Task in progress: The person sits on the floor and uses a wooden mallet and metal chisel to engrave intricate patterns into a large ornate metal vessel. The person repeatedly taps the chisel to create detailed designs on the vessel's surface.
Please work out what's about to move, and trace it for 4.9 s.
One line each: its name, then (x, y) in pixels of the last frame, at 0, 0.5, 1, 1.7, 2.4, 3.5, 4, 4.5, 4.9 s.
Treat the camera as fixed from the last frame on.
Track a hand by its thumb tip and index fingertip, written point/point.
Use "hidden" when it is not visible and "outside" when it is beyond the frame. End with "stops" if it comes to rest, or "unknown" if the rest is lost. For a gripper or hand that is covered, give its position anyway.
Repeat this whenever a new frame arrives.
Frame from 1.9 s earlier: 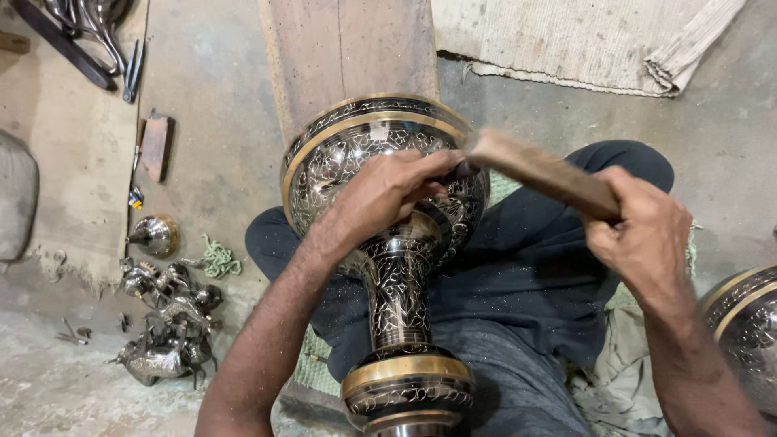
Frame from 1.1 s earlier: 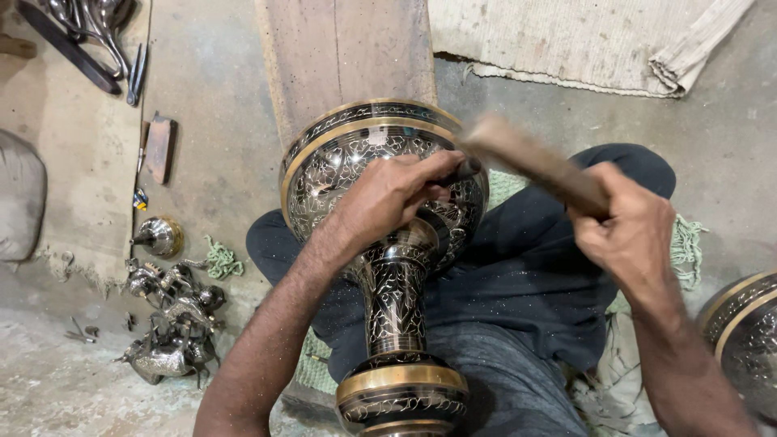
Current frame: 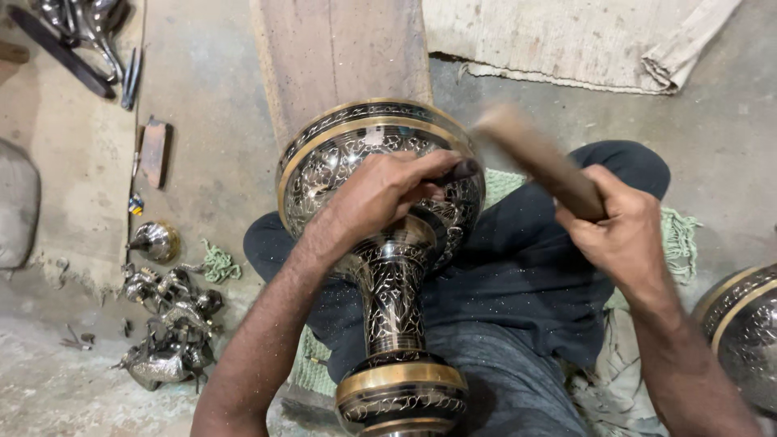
wooden mallet stick: (544, 164) (529, 164) (591, 170) (534, 165) (517, 165) (603, 149) (468, 134) (433, 106) (420, 115)
metal chisel: (455, 172) (446, 161) (453, 161) (456, 166) (453, 160) (334, 175) (341, 177) stops
large engraved black and brass vase: (388, 246) (390, 245) (390, 246) (390, 245) (389, 243) (374, 245) stops
left hand: (441, 190)/(455, 162) (449, 182)/(458, 152) (446, 186)/(453, 151) (446, 186)/(451, 160) (444, 179)/(452, 153) (352, 194)/(334, 167) (357, 193)/(324, 158) (358, 193)/(335, 162) (355, 196)/(336, 163)
right hand: (561, 208)/(570, 188) (552, 210)/(563, 192) (559, 199)/(570, 190) (573, 201)/(573, 179) (561, 214)/(570, 187) (544, 238)/(557, 215) (532, 186)/(549, 152) (492, 151)/(491, 120) (465, 150)/(463, 123)

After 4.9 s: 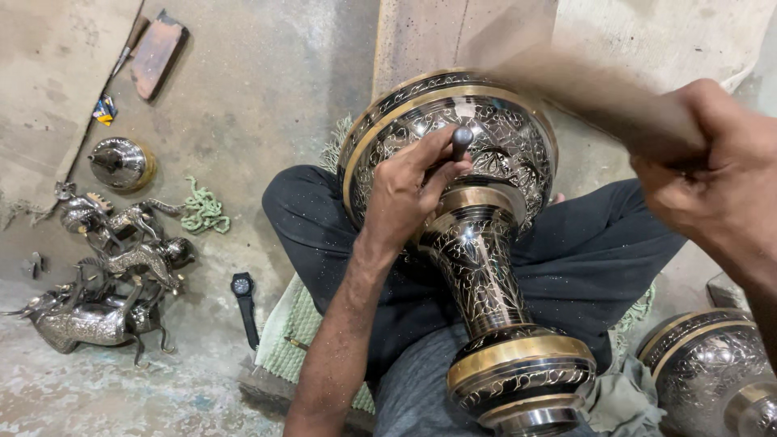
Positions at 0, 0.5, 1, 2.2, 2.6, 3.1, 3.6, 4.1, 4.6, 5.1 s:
wooden mallet stick: (601, 107) (540, 127) (534, 134) (576, 79) (541, 101) (529, 122) (593, 68) (546, 105) (532, 94) (527, 95)
right hand: (644, 146)/(653, 123) (641, 160)/(648, 144) (636, 153)/(631, 132) (640, 135)/(647, 120) (630, 138)/(635, 111) (621, 137)/(625, 115) (630, 133)/(638, 110) (638, 146)/(647, 127) (628, 119)/(633, 99) (625, 136)/(622, 103)

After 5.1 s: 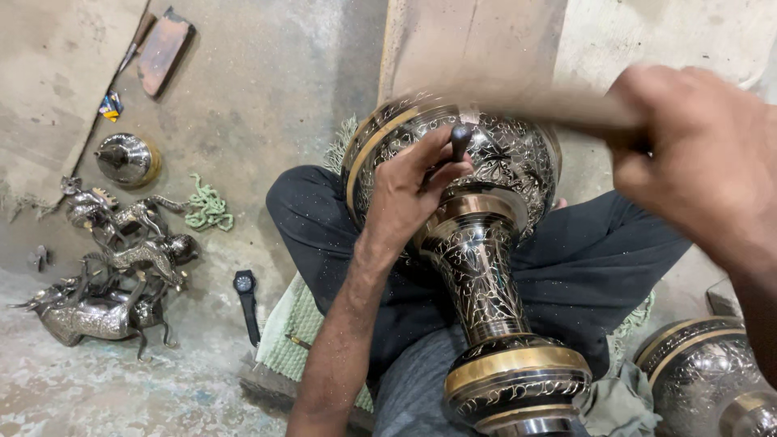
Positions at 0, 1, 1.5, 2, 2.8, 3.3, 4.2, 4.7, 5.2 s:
wooden mallet stick: (534, 101) (530, 124) (543, 120) (594, 54) (518, 104) (530, 111) (498, 111) (679, 60) (659, 143)
metal chisel: (459, 143) (456, 152) (450, 143) (444, 142) (448, 147) (448, 147) (440, 153) (316, 153) (380, 195)
large engraved black and brass vase: (469, 226) (469, 227) (471, 228) (468, 228) (465, 229) (467, 230) (465, 232) (467, 237) (460, 243)
left hand: (460, 169)/(460, 137) (458, 168)/(458, 132) (452, 163)/(454, 138) (442, 160)/(448, 131) (451, 163)/(455, 129) (444, 157)/(448, 153) (437, 157)/(442, 143) (348, 154)/(323, 140) (404, 201)/(389, 184)
right hand: (630, 145)/(628, 113) (647, 149)/(637, 123) (638, 139)/(646, 121) (591, 113)/(606, 93) (596, 126)/(598, 99) (636, 129)/(633, 105) (599, 118)/(596, 84) (600, 105)/(621, 91) (553, 161)/(573, 155)

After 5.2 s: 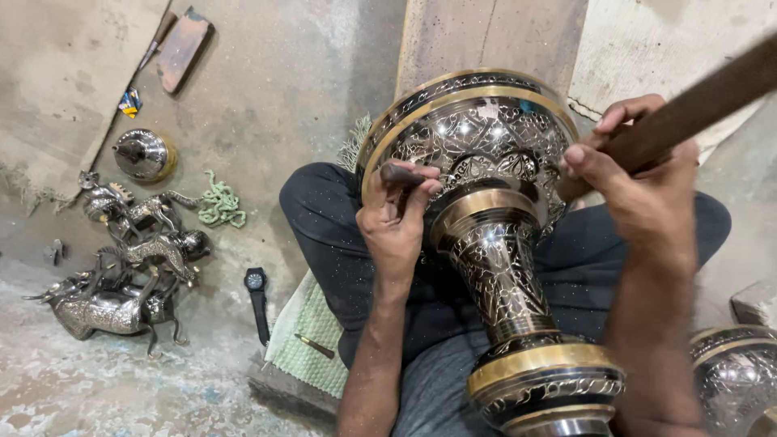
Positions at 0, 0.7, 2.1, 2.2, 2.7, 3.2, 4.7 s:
wooden mallet stick: (686, 115) (462, 134) (473, 111) (433, 78) (447, 140) (419, 125) (380, 73)
right hand: (578, 138)/(599, 133) (559, 132)/(552, 102) (577, 89)/(572, 75) (545, 114)/(544, 83) (543, 90)/(536, 82) (553, 113)/(540, 88) (508, 109)/(503, 72)

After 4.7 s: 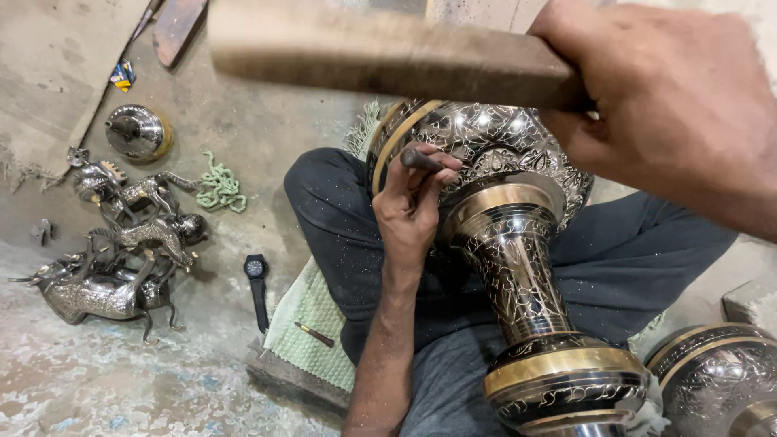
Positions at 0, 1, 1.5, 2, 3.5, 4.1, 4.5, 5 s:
wooden mallet stick: (407, 57) (530, 101) (678, 171) (599, 237) (623, 269) (618, 267) (596, 262) (533, 247)
metal chisel: (424, 161) (325, 161) (409, 145) (582, 196) (563, 209) stops
large engraved black and brass vase: (504, 218) (503, 222) (496, 236) (468, 227) (459, 220) (463, 222) (462, 221) (455, 219)
left hand: (440, 172)/(433, 150) (354, 158)/(328, 148) (431, 168)/(420, 136) (570, 212)/(592, 188) (532, 219)/(579, 206) (543, 219)/(576, 205) (544, 215)/(578, 203) (534, 212)/(572, 202)
right hand: (547, 101)/(544, 60) (650, 92)/(634, 84) (641, 226)/(656, 218) (570, 292)/(572, 272) (556, 296)/(569, 284) (555, 295)/(570, 286) (554, 296)/(565, 289) (524, 296)/(535, 276)

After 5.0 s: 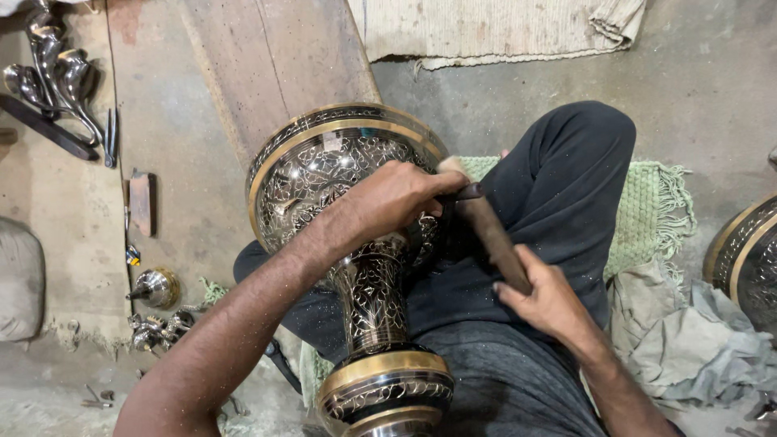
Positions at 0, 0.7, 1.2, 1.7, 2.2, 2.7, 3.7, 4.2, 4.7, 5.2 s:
wooden mallet stick: (488, 228) (575, 211) (510, 217) (579, 211) (506, 225) (517, 212) (542, 208) (523, 213) (548, 208) (602, 222)
right hand: (495, 283)/(505, 257) (515, 270)/(527, 262) (517, 263)/(529, 256) (512, 265)/(523, 260) (507, 268)/(518, 264) (508, 273)/(518, 262) (514, 263)/(525, 253) (510, 268)/(519, 258) (513, 263)/(524, 256) (507, 267)/(520, 265)

